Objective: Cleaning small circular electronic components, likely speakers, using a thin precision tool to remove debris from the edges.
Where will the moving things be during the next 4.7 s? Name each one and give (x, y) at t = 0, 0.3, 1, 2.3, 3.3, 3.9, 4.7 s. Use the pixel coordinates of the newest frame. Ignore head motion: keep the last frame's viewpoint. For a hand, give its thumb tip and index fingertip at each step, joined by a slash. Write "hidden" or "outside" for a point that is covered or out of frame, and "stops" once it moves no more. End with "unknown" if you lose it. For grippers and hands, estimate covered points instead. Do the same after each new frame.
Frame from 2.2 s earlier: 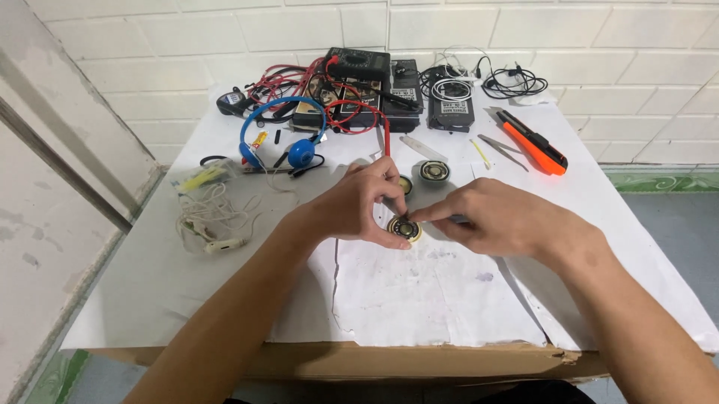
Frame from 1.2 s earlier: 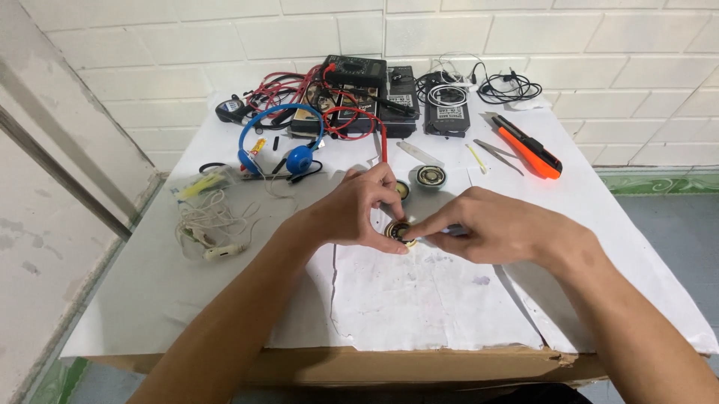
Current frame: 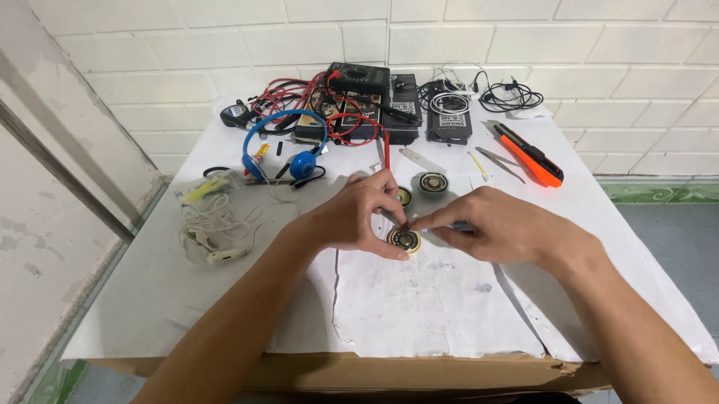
light blue precision tool with dark tip: (460, 227) (469, 229) (464, 222) (467, 229) (467, 238) (448, 240) (477, 224)
left hand: (408, 263)/(404, 232) (406, 260)/(405, 230) (386, 256)/(394, 213) (401, 263)/(401, 229) (390, 267)/(401, 234) (385, 264)/(395, 224) (383, 264)/(395, 230)
right hand: (433, 235)/(405, 230) (449, 240)/(423, 240) (443, 231)/(414, 229) (447, 238)/(422, 235) (444, 252)/(417, 256) (420, 252)/(392, 247) (456, 239)/(422, 237)

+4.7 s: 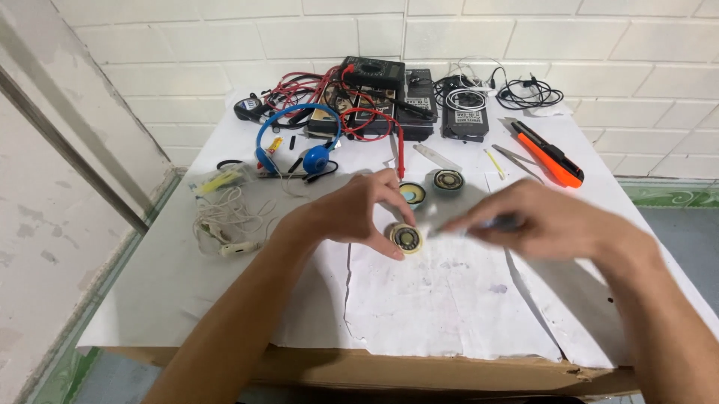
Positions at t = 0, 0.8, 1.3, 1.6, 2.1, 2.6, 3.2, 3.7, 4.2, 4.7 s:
small round speaker with cream rim: (406, 238) (410, 178) (432, 203) (445, 190) (454, 176) (436, 185) (445, 169) (442, 177) (448, 163) (448, 167)
light blue precision tool with dark tip: (494, 224) (496, 260) stops
light blue round speaker housing with yellow interior: (410, 194) (410, 194) (410, 194) (410, 194) (408, 200) (425, 179) (437, 167) (435, 173) (438, 159) (438, 158)
left hand: (396, 262)/(409, 228) (411, 203)/(410, 165) (433, 226)/(430, 189) (426, 205)/(415, 163) (399, 195)/(391, 193) (413, 173)/(412, 167) (422, 172)/(423, 164) (423, 169)/(423, 159) (424, 172)/(422, 154) (423, 170)/(425, 147)
right hand: (472, 240)/(437, 236) (478, 223)/(464, 192) (437, 212)/(440, 192) (454, 194)/(454, 184) (466, 183)/(468, 177) (447, 188)/(445, 185) (457, 175)/(459, 165) (452, 188)/(453, 165) (458, 176)/(465, 154) (456, 172)/(465, 161)

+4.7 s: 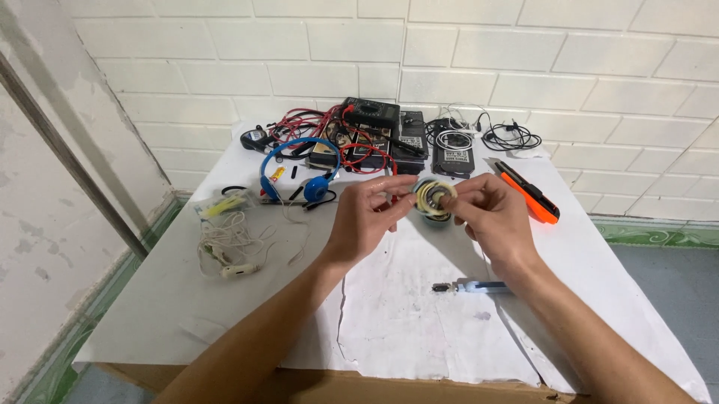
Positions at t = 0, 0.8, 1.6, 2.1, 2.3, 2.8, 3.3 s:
small round speaker with cream rim: (436, 199) (434, 197) (414, 277) (411, 283) (423, 250) (432, 203) (424, 198)
light blue round speaker housing with yellow interior: (427, 191) (419, 192) (424, 203) (399, 220) (404, 224) (422, 198) (416, 193)
left hand: (413, 201)/(415, 180) (409, 198)/(407, 189) (418, 202)/(414, 189) (396, 214)/(396, 198) (399, 225)/(401, 202) (418, 207)/(419, 181) (418, 205)/(416, 177)
right hand: (443, 204)/(451, 194) (436, 203)/(438, 180) (429, 208)/(438, 202) (410, 311)/(416, 276) (424, 264)/(414, 229) (430, 221)/(440, 191) (427, 214)/(435, 191)

